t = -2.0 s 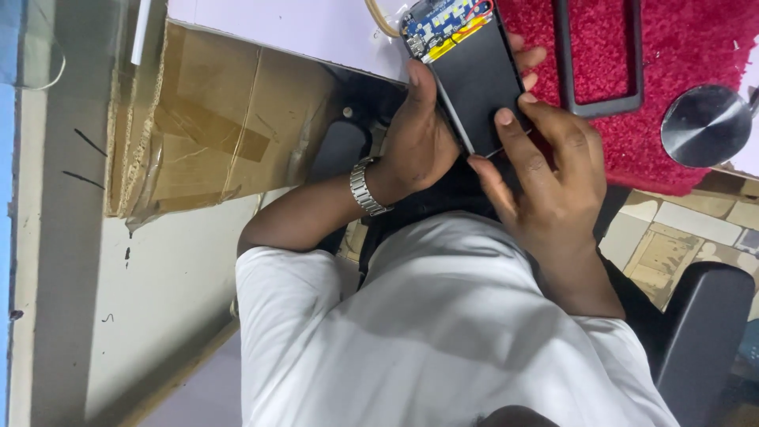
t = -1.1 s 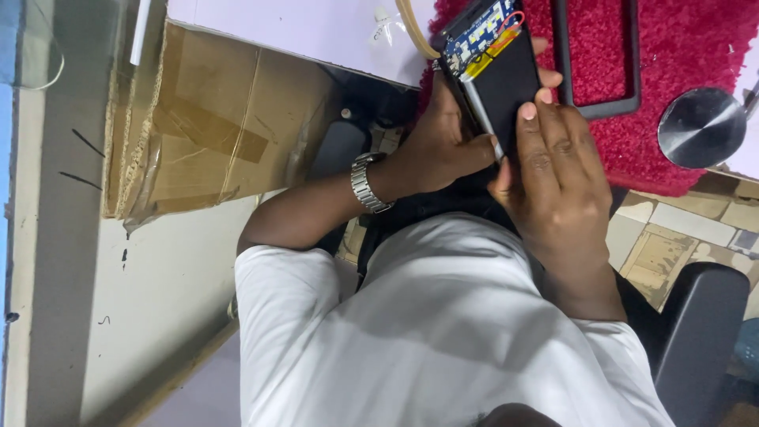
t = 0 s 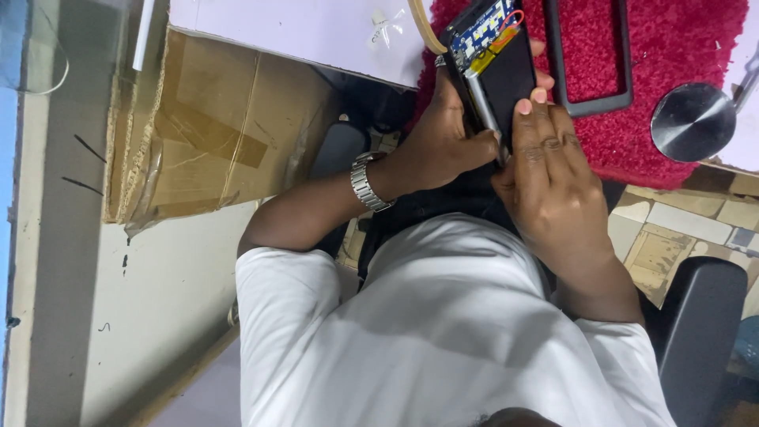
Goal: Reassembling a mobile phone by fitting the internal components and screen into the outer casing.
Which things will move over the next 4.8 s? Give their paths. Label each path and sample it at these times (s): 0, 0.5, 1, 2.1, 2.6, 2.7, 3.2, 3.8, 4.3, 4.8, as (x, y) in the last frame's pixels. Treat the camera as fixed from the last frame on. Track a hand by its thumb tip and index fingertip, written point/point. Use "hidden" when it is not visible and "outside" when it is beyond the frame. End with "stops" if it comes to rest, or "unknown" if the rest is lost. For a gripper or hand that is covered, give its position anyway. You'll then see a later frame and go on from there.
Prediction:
black device body with circuit board and wired panel: (498, 75) (495, 77) (495, 77) (495, 80) (495, 81) (495, 81) (495, 81) (493, 80) (489, 79) (486, 85)
left hand: (497, 134)/(489, 60) (498, 133)/(488, 58) (501, 134)/(493, 55) (499, 134)/(480, 58) (485, 139)/(475, 62) (482, 140)/(477, 64) (489, 131)/(485, 66) (487, 126)/(483, 68) (483, 119)/(473, 73) (496, 99)/(530, 49)
right hand: (522, 153)/(525, 107) (531, 151)/(527, 108) (533, 153)/(533, 109) (500, 140)/(524, 100) (492, 143)/(518, 97) (489, 142)/(515, 98) (486, 141)/(509, 99) (482, 145)/(503, 103) (480, 145)/(501, 105) (496, 157)/(567, 106)

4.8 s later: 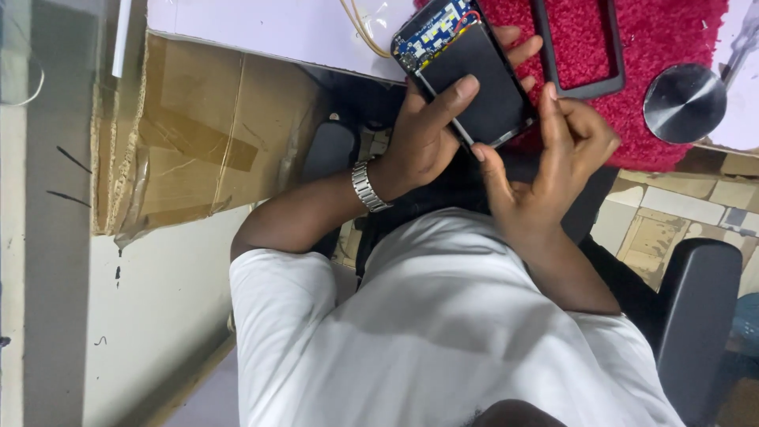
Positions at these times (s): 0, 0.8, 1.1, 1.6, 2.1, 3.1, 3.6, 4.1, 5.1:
black outer casing frame: (576, 31) (576, 31) (576, 31) (576, 31) (576, 31) (473, 70) (458, 75) (461, 80) (460, 82)
left hand: (477, 86)/(509, 34) (478, 133)/(473, 69) (482, 130)/(494, 75) (480, 125)/(488, 77) (461, 105)/(480, 72) (375, 51)/(486, 29) (386, 64)/(470, 35) (451, 86)/(491, 44) (416, 78)/(486, 51)
right hand: (480, 145)/(549, 90) (485, 131)/(531, 81) (486, 133)/(531, 82) (483, 126)/(530, 81) (482, 129)/(527, 85) (476, 144)/(519, 87) (458, 144)/(492, 95) (447, 165)/(553, 107) (452, 153)/(555, 102)

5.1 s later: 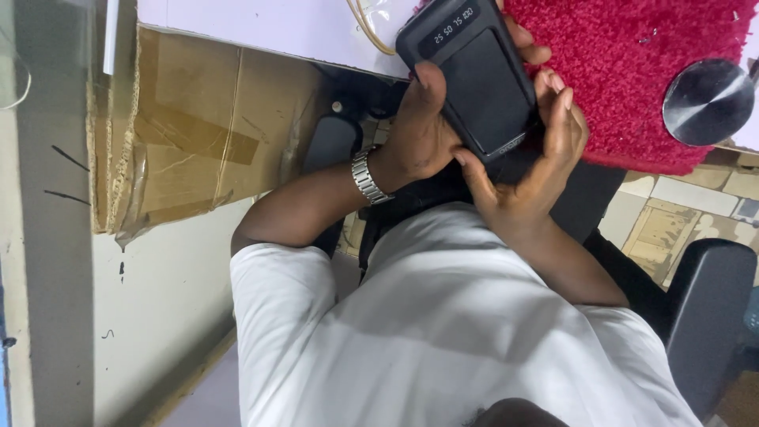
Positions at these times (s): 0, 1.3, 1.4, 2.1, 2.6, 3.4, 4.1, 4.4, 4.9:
black device body with circuit board and wired panel: (467, 74) (515, 58) (505, 55) (502, 68) (502, 66) stops
black outer casing frame: (468, 74) (596, 26) stops
left hand: (420, 70)/(497, 39) (499, 148)/(510, 64) (502, 141)/(498, 69) (506, 140)/(507, 66) (508, 140)/(514, 65) (506, 135)/(503, 62) (497, 130)/(495, 57) (497, 128)/(497, 56) (485, 128)/(493, 51)
right hand: (458, 149)/(571, 97) (498, 148)/(524, 102) (499, 141)/(520, 95) (513, 139)/(514, 100) (537, 145)/(525, 103) (586, 148)/(555, 93) (504, 148)/(496, 116) (493, 149)/(488, 118) (488, 144)/(484, 116)

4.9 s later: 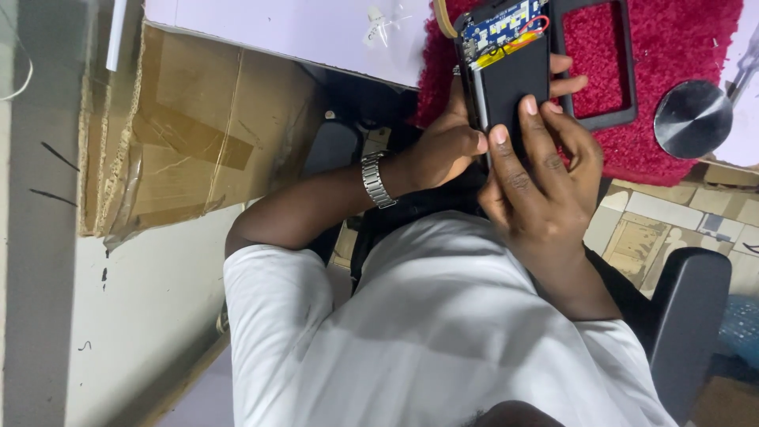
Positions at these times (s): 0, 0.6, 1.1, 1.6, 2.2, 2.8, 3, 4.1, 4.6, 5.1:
black device body with circuit board and wired panel: (506, 81) (506, 81) (498, 78) (491, 100) (508, 136) (504, 128) (506, 131) (463, 85) (473, 96) (477, 97)
black outer casing frame: (592, 47) (592, 47) (592, 47) (592, 47) (592, 47) (592, 47) (592, 47) (551, 79) (475, 92) (475, 93)
left hand: (488, 142)/(496, 70) (481, 141)/(492, 70) (476, 131)/(511, 65) (488, 119)/(508, 82) (512, 140)/(504, 95) (515, 143)/(493, 90) (517, 156)/(506, 92) (398, 73)/(490, 53) (400, 79)/(489, 56) (407, 84)/(495, 59)
right hand: (499, 157)/(497, 130) (495, 158)/(496, 129) (481, 166)/(485, 122) (554, 190)/(577, 146) (509, 191)/(510, 143) (500, 176)/(505, 134) (502, 182)/(508, 147) (524, 149)/(595, 79) (465, 158)/(520, 103) (462, 163)/(536, 104)

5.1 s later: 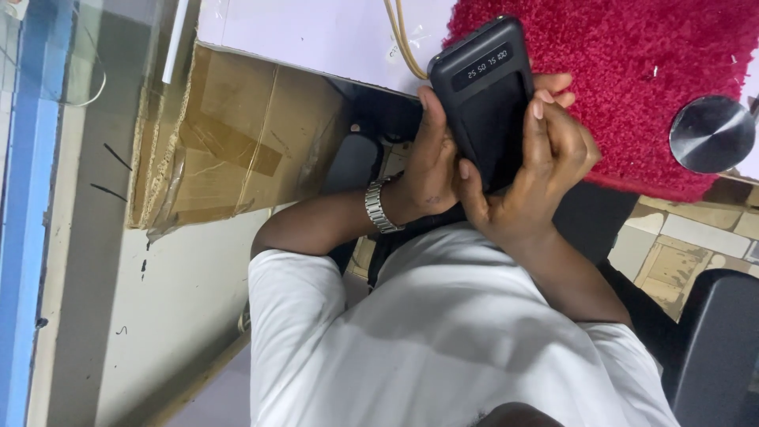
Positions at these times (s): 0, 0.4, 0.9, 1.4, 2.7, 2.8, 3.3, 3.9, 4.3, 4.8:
black device body with circuit board and wired panel: (486, 102) (480, 103) (472, 95) (476, 101) (500, 117) (501, 119) (510, 121) (547, 124) (548, 118) (569, 183)
black outer casing frame: (489, 101) (480, 102) (470, 95) (474, 101) (497, 117) (497, 119) (506, 120) (539, 123) (538, 118) (561, 178)
left hand: (422, 90)/(507, 68) (473, 131)/(500, 95) (460, 97)/(520, 54) (461, 121)/(526, 58) (466, 104)/(545, 109) (477, 114)/(572, 121) (487, 106)/(563, 114) (554, 195)/(577, 182) (558, 199)/(576, 178) (523, 154)/(543, 148)
right hand: (469, 162)/(539, 106) (463, 175)/(537, 119) (544, 171)/(581, 114) (542, 157)/(519, 144) (498, 193)/(499, 195) (514, 192)/(509, 192) (539, 182)/(530, 184) (586, 181)/(578, 174) (584, 181)/(580, 166) (630, 232)/(640, 216)

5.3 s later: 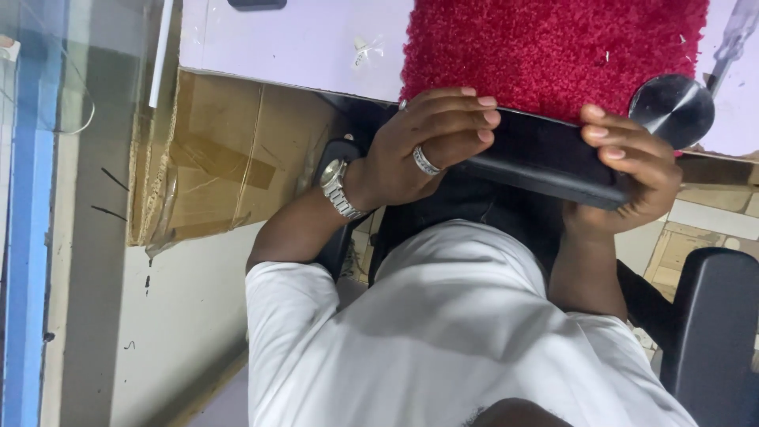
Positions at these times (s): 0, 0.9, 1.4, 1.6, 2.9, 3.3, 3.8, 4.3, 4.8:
black device body with circuit board and wired panel: (534, 157) (521, 204) (530, 142) (529, 154) (554, 73) (535, 50) (544, 24) (515, 21) (511, 28)
black outer casing frame: (534, 152) (522, 198) (531, 140) (530, 151) (554, 73) (535, 50) (547, 24) (515, 21) (511, 28)
left hand: (488, 144)/(492, 138) (449, 223)/(458, 224) (498, 195)/(527, 93) (508, 120)/(511, 122) (545, 27)/outside (506, 3)/outside (451, 13)/outside (445, 18)/(579, 34) (447, 26)/(575, 47)
right hand: (587, 196)/(611, 157) (542, 206)/(529, 174) (530, 179)/(557, 128) (525, 190)/(553, 131) (625, 132)/(621, 59) (493, 131)/(649, 60) (512, 117)/(619, 45) (472, 122)/(532, 86) (470, 136)/(552, 92)

